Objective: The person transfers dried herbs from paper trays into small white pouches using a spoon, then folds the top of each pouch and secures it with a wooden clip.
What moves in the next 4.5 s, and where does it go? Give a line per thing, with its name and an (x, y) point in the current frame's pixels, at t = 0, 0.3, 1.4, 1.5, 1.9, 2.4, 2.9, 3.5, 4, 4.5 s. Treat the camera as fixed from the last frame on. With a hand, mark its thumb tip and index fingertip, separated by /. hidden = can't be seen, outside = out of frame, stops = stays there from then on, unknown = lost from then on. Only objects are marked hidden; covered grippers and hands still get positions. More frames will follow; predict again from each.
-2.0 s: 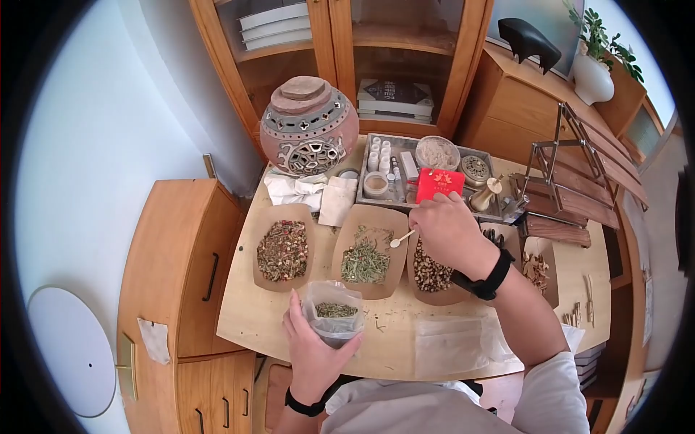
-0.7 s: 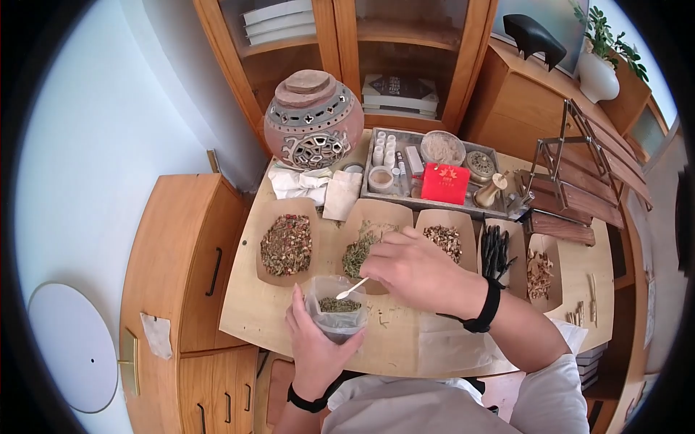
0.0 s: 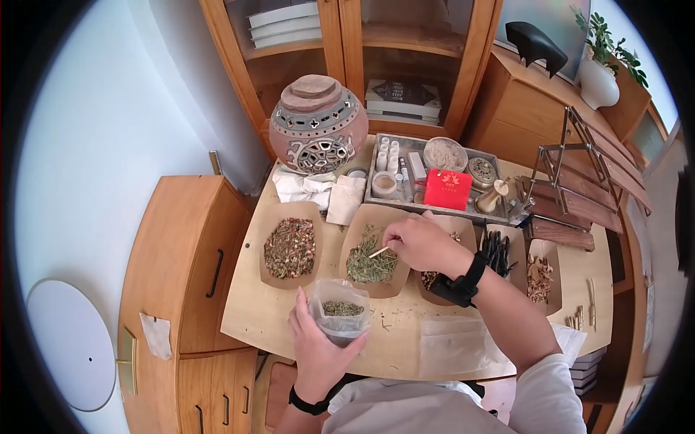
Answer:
small white spoon: (378, 253) (375, 256) (388, 232) (382, 240) (375, 259) (364, 275) (394, 216) (374, 256) (374, 257) (369, 263)
right hand: (393, 242)/(390, 245) (390, 249)/(386, 249) (408, 225)/(406, 226) (399, 234)/(396, 235) (391, 250)/(386, 254) (386, 262)/(380, 262) (416, 214)/(411, 212) (390, 247)/(385, 249) (390, 249)/(385, 249) (396, 256)/(391, 258)

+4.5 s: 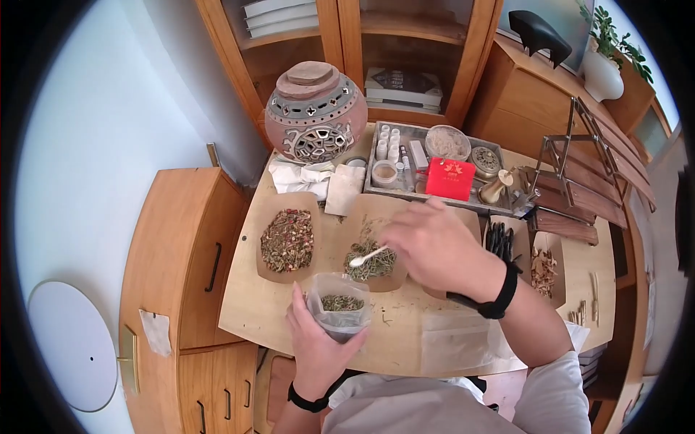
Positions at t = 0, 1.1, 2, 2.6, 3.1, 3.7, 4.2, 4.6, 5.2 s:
small white spoon: (369, 256) (374, 255) (375, 252) (401, 257) (415, 223) (376, 246) (364, 267) (406, 217) (374, 256)
right hand: (397, 249)/(392, 251) (391, 246)/(386, 244) (399, 252)/(391, 248) (418, 240)/(410, 241) (437, 219)/(428, 219) (392, 236)/(388, 241) (388, 255)/(379, 255) (425, 209)/(423, 211) (388, 245)/(382, 248)

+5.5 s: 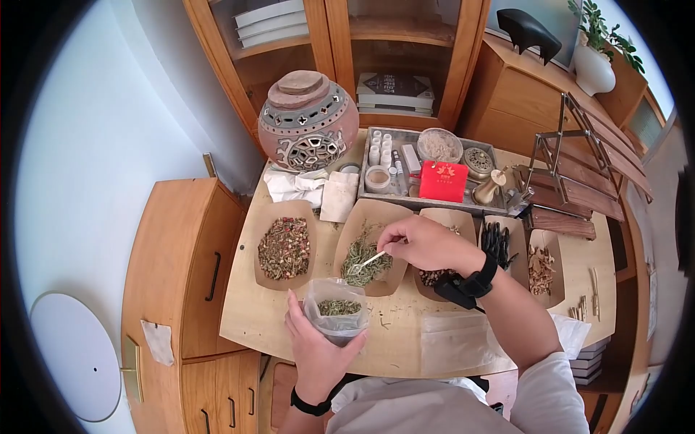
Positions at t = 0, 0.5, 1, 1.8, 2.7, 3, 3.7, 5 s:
small white spoon: (371, 259) (370, 247) (377, 260) (353, 293) (403, 358) (402, 348) (356, 332) (346, 330)
translucent white pouch of herbs: (338, 309) (337, 310) (337, 310) (338, 309) (362, 340) (390, 347) (357, 332) (328, 342)
left hand: (364, 333)/(288, 294) (364, 333)/(289, 294) (363, 332)/(288, 293) (359, 334)/(287, 294) (396, 361)/(295, 320) (422, 365)/(325, 329) (329, 341)/(314, 324) (310, 313)/(312, 305)
right hand: (388, 249)/(382, 249) (395, 243)/(391, 245) (392, 247)/(386, 252) (385, 283)/(375, 276) (436, 353)/(430, 346) (432, 343)/(423, 337) (382, 328)/(376, 323) (372, 327)/(370, 323)

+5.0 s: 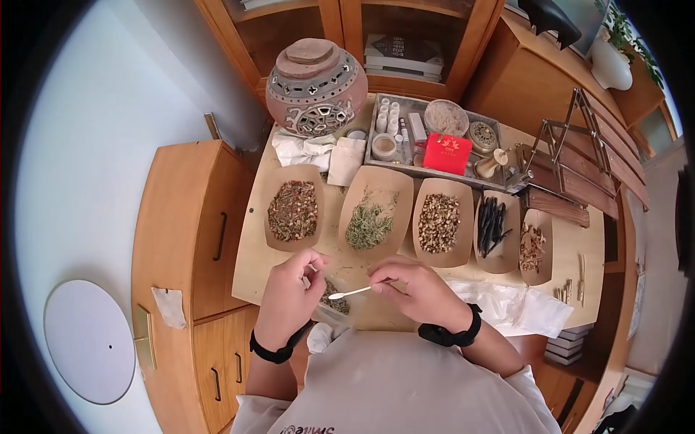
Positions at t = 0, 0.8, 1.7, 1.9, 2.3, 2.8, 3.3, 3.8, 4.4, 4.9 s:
small white spoon: (352, 292) (398, 214) (374, 222) (374, 221) (354, 251) (388, 188) (371, 223) (365, 234) (407, 213) (382, 230)
translucent white pouch of herbs: (336, 302) (342, 283) (345, 271) stops
left hand: (320, 275)/(322, 268) (316, 271)/(322, 253) (321, 266)/(327, 245) stops
right hand: (375, 290)/(373, 285) (422, 214)/(421, 215) (388, 212)/(383, 212) (390, 214)/(384, 213) (383, 241)/(377, 237) (409, 185)/(405, 184) (386, 213)/(383, 215) (384, 231)/(378, 228) (428, 214)/(426, 209) (398, 226)/(393, 227)

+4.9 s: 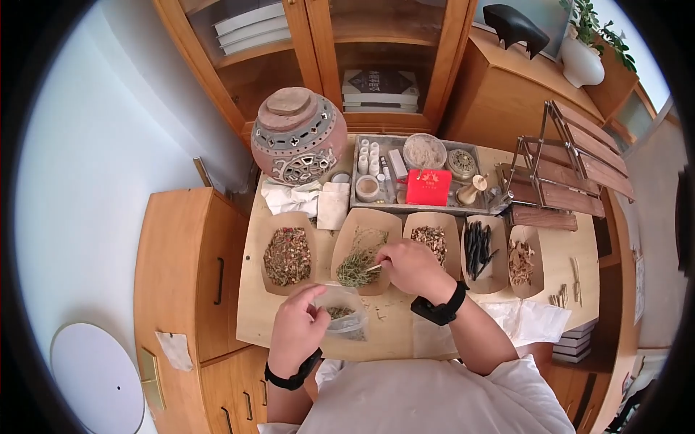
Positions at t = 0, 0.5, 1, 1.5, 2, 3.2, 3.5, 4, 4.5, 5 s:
small white spoon: (372, 268) (369, 268) (364, 263) (368, 261) (361, 264) (370, 266) (372, 259) (369, 254) (384, 269) (365, 260)
right hand: (387, 263)/(382, 264) (386, 265)/(380, 264) (393, 262)/(383, 256) (384, 253)/(380, 254) (378, 257)/(372, 258) (394, 265)/(384, 258) (396, 256)/(387, 255) (390, 250)/(385, 247) (398, 254)/(393, 255) (382, 253)/(379, 253)

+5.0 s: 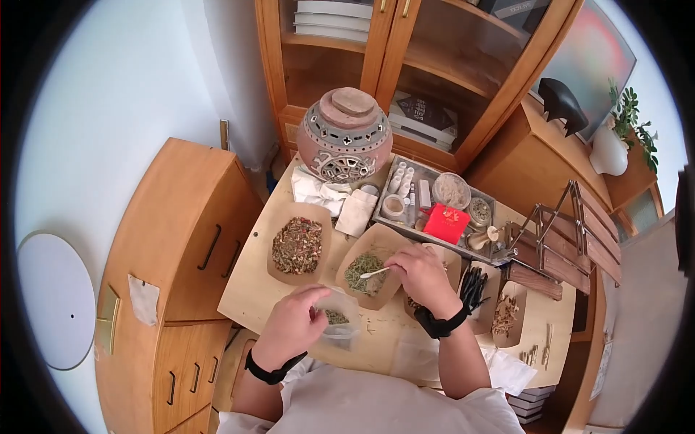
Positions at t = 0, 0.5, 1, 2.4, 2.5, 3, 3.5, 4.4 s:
small white spoon: (376, 272) (375, 280) (389, 273) (394, 256) (404, 254) (406, 253) (380, 271) (402, 246)
translucent white pouch of herbs: (339, 319) (338, 318) (339, 318) (342, 318) (345, 318) (346, 319) (353, 320) (355, 315)
left hand: (321, 315)/(327, 292) (322, 315)/(328, 293) (323, 316)/(328, 293) (327, 315)/(330, 292) (331, 313)/(335, 291) (330, 315)/(333, 292) (338, 316)/(337, 292) (341, 312)/(341, 288)
right hand: (393, 271)/(390, 269) (395, 271)/(391, 271) (406, 266)/(403, 265) (412, 256)/(408, 254) (421, 254)/(418, 252) (424, 251)/(423, 250) (393, 269)/(390, 267) (419, 247)/(416, 245)

